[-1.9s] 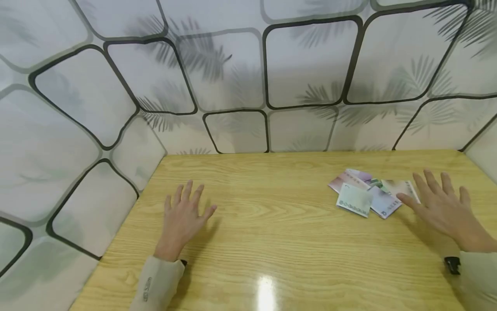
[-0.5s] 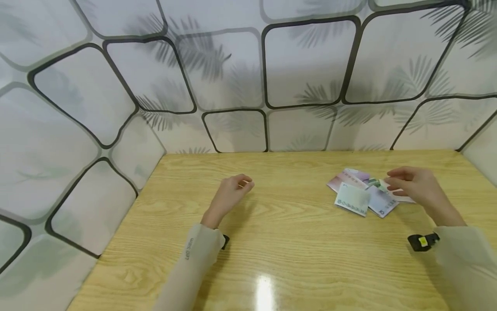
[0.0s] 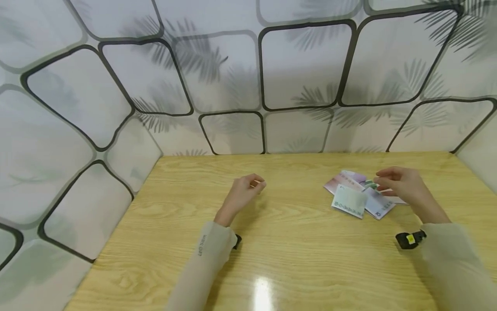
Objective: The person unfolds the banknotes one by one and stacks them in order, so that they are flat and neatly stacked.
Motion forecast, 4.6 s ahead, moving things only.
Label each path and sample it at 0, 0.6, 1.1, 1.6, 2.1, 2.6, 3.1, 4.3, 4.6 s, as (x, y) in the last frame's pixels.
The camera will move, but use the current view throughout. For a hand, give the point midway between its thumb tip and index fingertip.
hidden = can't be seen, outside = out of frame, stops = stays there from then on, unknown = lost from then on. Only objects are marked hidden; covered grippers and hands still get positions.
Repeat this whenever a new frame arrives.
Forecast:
left hand: (266, 182) (280, 178) (293, 175) (301, 175) (309, 174) (315, 176) (318, 176) (323, 177) (323, 176)
right hand: (375, 176) (369, 174) (366, 174) (364, 174) (365, 173) (365, 174) (363, 175) (357, 175) (354, 174)

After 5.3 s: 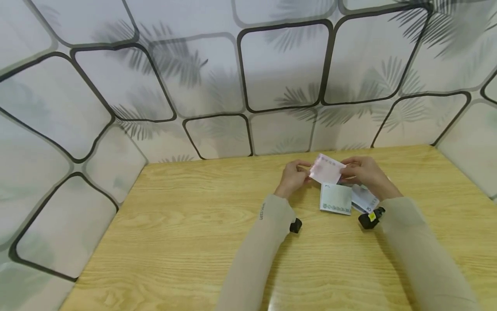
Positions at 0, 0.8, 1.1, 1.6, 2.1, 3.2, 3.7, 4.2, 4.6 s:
pink 100 banknote: (327, 170) (330, 165) (328, 165) (325, 168) (321, 173) (301, 173) (298, 176) (297, 182) (297, 186)
left hand: (310, 170) (323, 165) (326, 167) (322, 168) (311, 167) (278, 167) (274, 171) (271, 181) (269, 185)
right hand: (339, 166) (340, 159) (335, 162) (331, 163) (329, 164) (325, 169) (326, 171) (324, 176) (324, 180)

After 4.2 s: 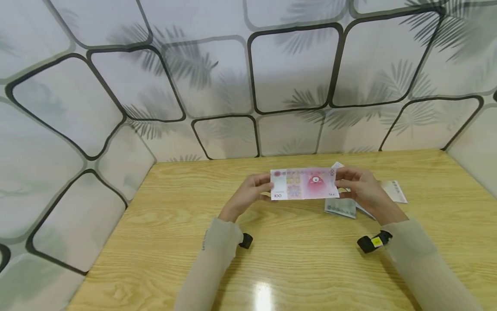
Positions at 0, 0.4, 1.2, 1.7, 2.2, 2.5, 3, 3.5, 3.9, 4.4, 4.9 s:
pink 100 banknote: (304, 184) (304, 188) (299, 194) (295, 200) (290, 205) (288, 207) (286, 210) (286, 215) (285, 220) (283, 223) (282, 226)
left hand: (278, 182) (276, 186) (269, 192) (264, 197) (257, 196) (257, 206) (258, 210) (258, 212) (258, 215) (256, 216) (255, 218)
right hand: (332, 178) (332, 183) (330, 191) (325, 195) (320, 197) (317, 205) (314, 206) (313, 212) (312, 218) (309, 219) (307, 221)

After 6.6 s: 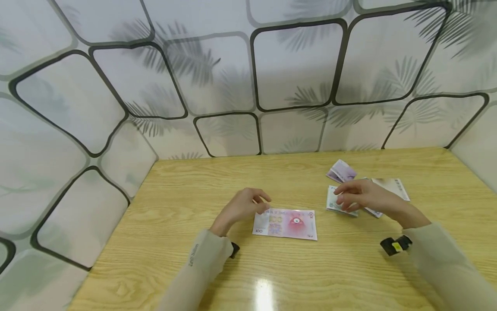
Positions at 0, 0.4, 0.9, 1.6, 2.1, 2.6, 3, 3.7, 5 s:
left hand: (270, 204) (278, 199) (286, 194) (301, 193) (312, 193) (318, 191) (323, 194) (327, 196) (331, 194)
right hand: (336, 196) (344, 194) (351, 193) (360, 192) (360, 192) (360, 195) (359, 195) (355, 195) (350, 190)

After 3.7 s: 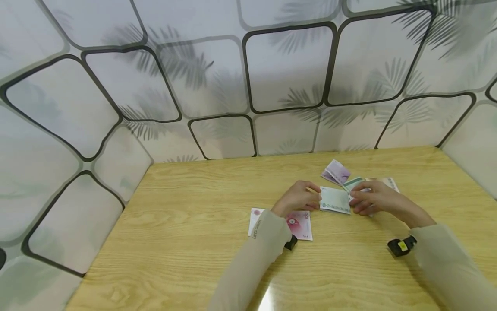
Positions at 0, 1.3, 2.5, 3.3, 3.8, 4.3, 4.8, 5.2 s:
pale green 50 banknote: (335, 200) (336, 199) (330, 198) (321, 175) (316, 181) (306, 184) (303, 185) (300, 189)
left hand: (321, 196) (325, 194) (325, 187) (295, 175) (286, 177) (277, 178) (273, 181) (270, 184)
right hand: (349, 195) (344, 190) (345, 178) (347, 178) (341, 178) (334, 181) (332, 184) (328, 187)

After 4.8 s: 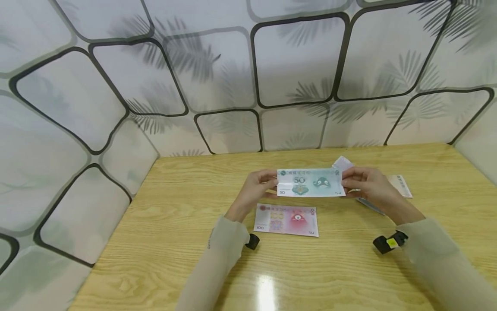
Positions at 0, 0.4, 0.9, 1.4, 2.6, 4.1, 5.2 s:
pale green 50 banknote: (311, 182) (307, 186) (299, 192) (296, 197) (289, 208) (286, 217) (289, 221)
left hand: (280, 177) (276, 181) (268, 183) (266, 187) (262, 196) (261, 203) (262, 203)
right hand: (340, 181) (336, 184) (328, 191) (321, 191) (316, 201) (312, 212) (317, 211)

